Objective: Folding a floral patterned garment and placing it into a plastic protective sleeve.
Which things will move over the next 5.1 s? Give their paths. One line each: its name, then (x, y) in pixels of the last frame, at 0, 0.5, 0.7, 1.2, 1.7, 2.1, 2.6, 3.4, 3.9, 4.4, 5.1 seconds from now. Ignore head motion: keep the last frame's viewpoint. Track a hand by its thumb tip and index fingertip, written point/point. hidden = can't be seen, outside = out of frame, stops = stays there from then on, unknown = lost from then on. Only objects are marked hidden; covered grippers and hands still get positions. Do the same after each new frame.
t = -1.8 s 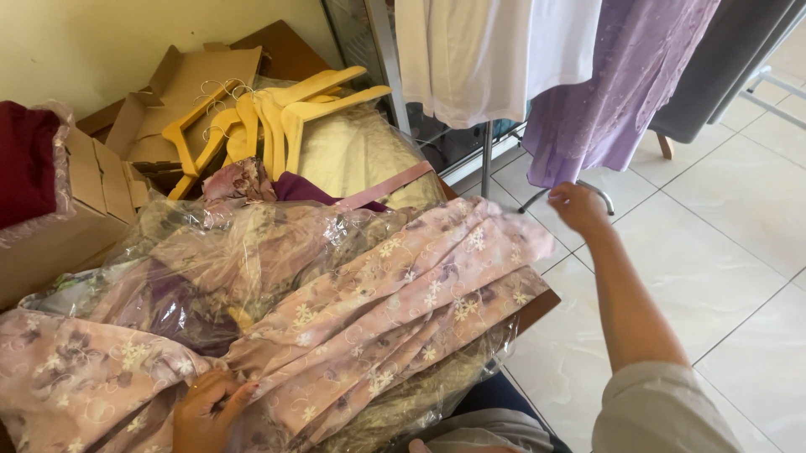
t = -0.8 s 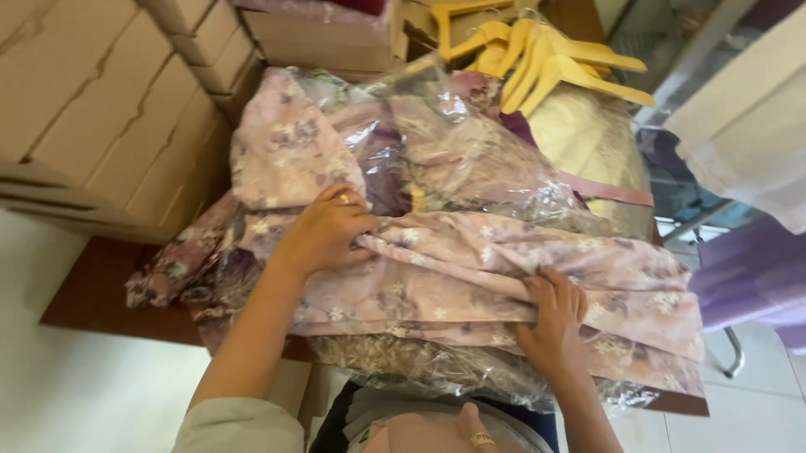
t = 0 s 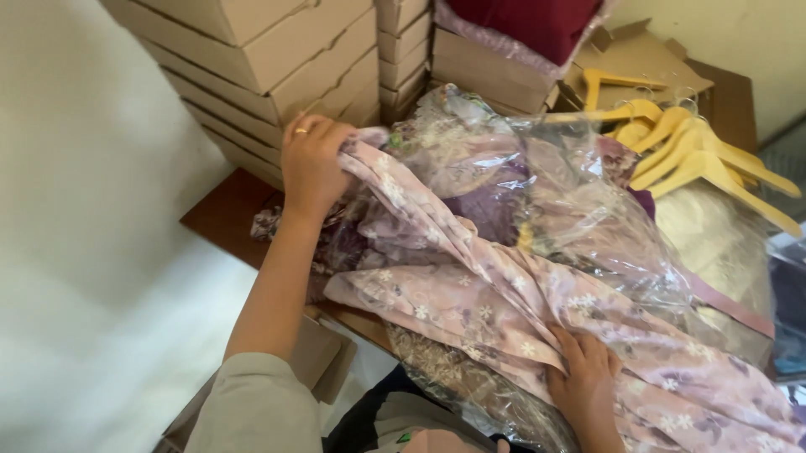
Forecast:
pink floral dress: (529, 315) (526, 319) (528, 314) (520, 300) (505, 304) (509, 309) (519, 318) (537, 315) (540, 322) (539, 323) (530, 328)
left hand: (365, 158)/(358, 142) (367, 276)/(357, 250) (377, 224)/(362, 236) (372, 166)/(377, 173) (366, 194)/(383, 189) (367, 183)/(381, 184) (376, 190)/(380, 187) (385, 202)/(380, 188) (389, 202)/(384, 190) (390, 204)/(384, 193) (382, 197)/(375, 186)
right hand: (550, 366)/(553, 326) (549, 361)/(552, 320) (547, 358)/(552, 319) (545, 359)/(549, 319) (472, 349)/(467, 309) (369, 364)/(356, 349) (403, 399)/(385, 361) (541, 307)/(517, 282) (508, 368)/(499, 353) (641, 352)/(624, 330) (554, 354)/(526, 317)

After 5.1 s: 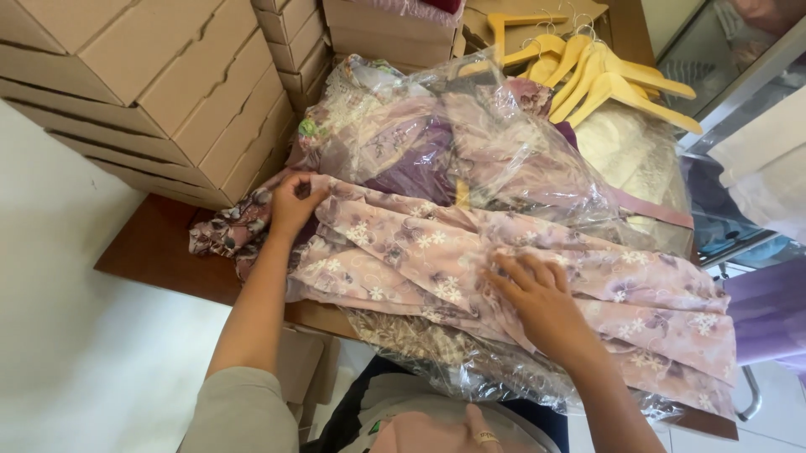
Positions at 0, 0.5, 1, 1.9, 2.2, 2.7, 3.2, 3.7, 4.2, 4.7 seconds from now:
pink floral dress: (497, 283) (498, 285) (501, 269) (516, 279) stops
left hand: (325, 189)/(314, 179) (352, 251)/(368, 224) (352, 201)/(350, 192) (466, 287)/(452, 267) (460, 279)/(453, 273) (434, 295)/(416, 295) (450, 252)/(447, 222) (448, 255)/(430, 211) stops
right hand: (523, 303)/(490, 274) (565, 280)/(577, 268) (650, 254)/(650, 260) (596, 268)/(599, 275) stops

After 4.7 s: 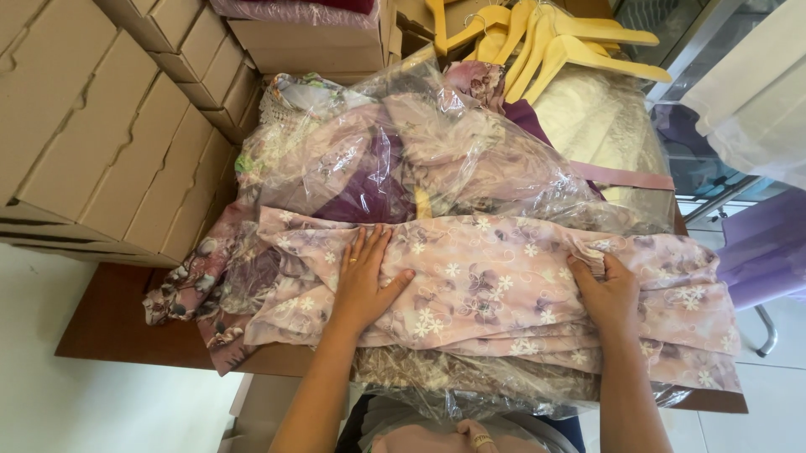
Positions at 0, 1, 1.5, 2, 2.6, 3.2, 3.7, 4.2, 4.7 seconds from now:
right hand: (572, 259)/(576, 264) (570, 259)/(577, 261) (569, 254)/(575, 258) (576, 251)/(579, 258) (606, 264)/(628, 251) (561, 266)/(575, 234) stops

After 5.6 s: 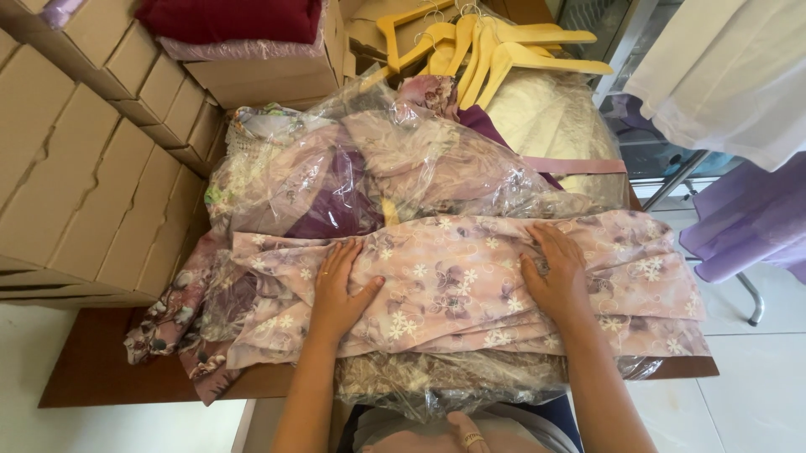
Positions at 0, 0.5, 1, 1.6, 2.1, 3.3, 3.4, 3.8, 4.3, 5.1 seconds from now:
pink floral dress: (460, 287) (460, 287) (457, 289) (468, 291) (468, 290) (443, 278) (444, 279) (434, 278) (427, 272) (445, 270)
left hand: (381, 279)/(358, 242) (375, 281)/(357, 249) (302, 307)/(275, 281) (302, 316)/(273, 297) (293, 316)/(264, 301) (451, 312)/(454, 279) (452, 310)/(455, 278) (447, 308)/(451, 277) stops
right hand: (526, 257)/(533, 226) (526, 258)/(533, 227) (534, 258)/(540, 234) (404, 308)/(405, 262) (405, 308)/(404, 262) (669, 267)/(684, 284) (669, 269)/(678, 287) (661, 274)/(647, 293) (668, 266)/(650, 274) (751, 259)/(722, 244)

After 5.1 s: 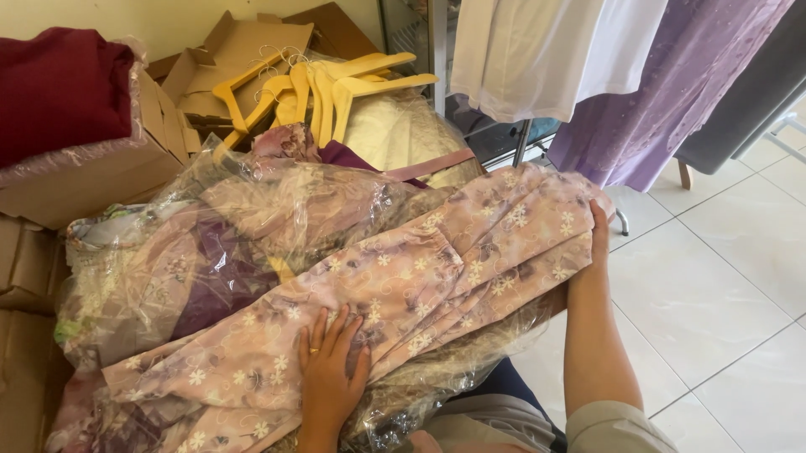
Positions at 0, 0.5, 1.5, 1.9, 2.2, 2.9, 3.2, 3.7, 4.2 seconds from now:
pink floral dress: (359, 308) (360, 310) (367, 304) (374, 293) (331, 329) (313, 331) (304, 336) (301, 344) (309, 351)
left hand: (365, 348)/(358, 319) (366, 350)/(359, 322) (366, 349)/(359, 321) (365, 346)/(358, 317) (356, 358)/(347, 329) (314, 421)/(291, 395) (302, 409)/(274, 383) (331, 362)/(295, 332) (335, 377)/(327, 351)
right hand: (592, 201)/(571, 195) (596, 209)/(570, 201) (601, 216)/(595, 204) (567, 210)/(584, 184) (415, 352)/(405, 349) (383, 315)/(370, 296) (344, 350)/(328, 325) (343, 366)/(330, 348) (339, 398)/(308, 337)

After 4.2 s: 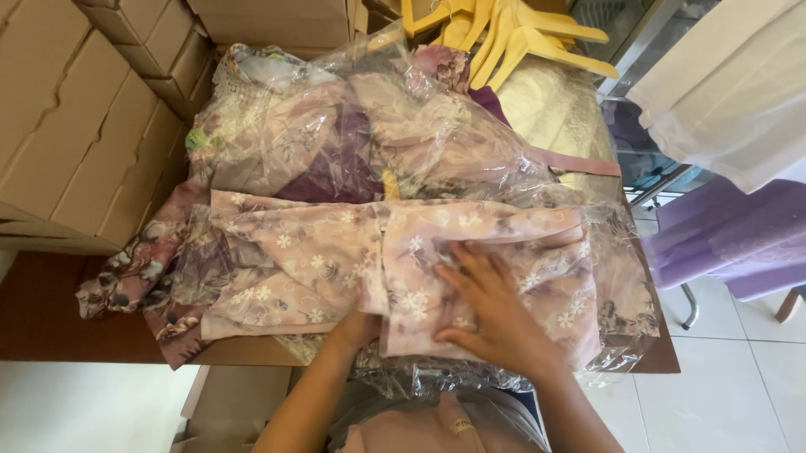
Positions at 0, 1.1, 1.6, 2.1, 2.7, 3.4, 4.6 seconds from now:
pink floral dress: (405, 274) (390, 292) (389, 283) (385, 281) (382, 287) (407, 285) (396, 287)
left hand: (405, 307)/(400, 280) (364, 324)/(354, 282) (227, 274)/(204, 255) (204, 302)/(179, 277) (344, 281)/(299, 242) (346, 270)/(304, 234) (310, 212)/(299, 214)
right hand: (436, 333)/(439, 265) (385, 269)/(377, 257) (311, 236)/(319, 245) (306, 223)/(316, 231) (385, 240)/(390, 227) (508, 229)/(519, 242) (504, 224)/(511, 240)

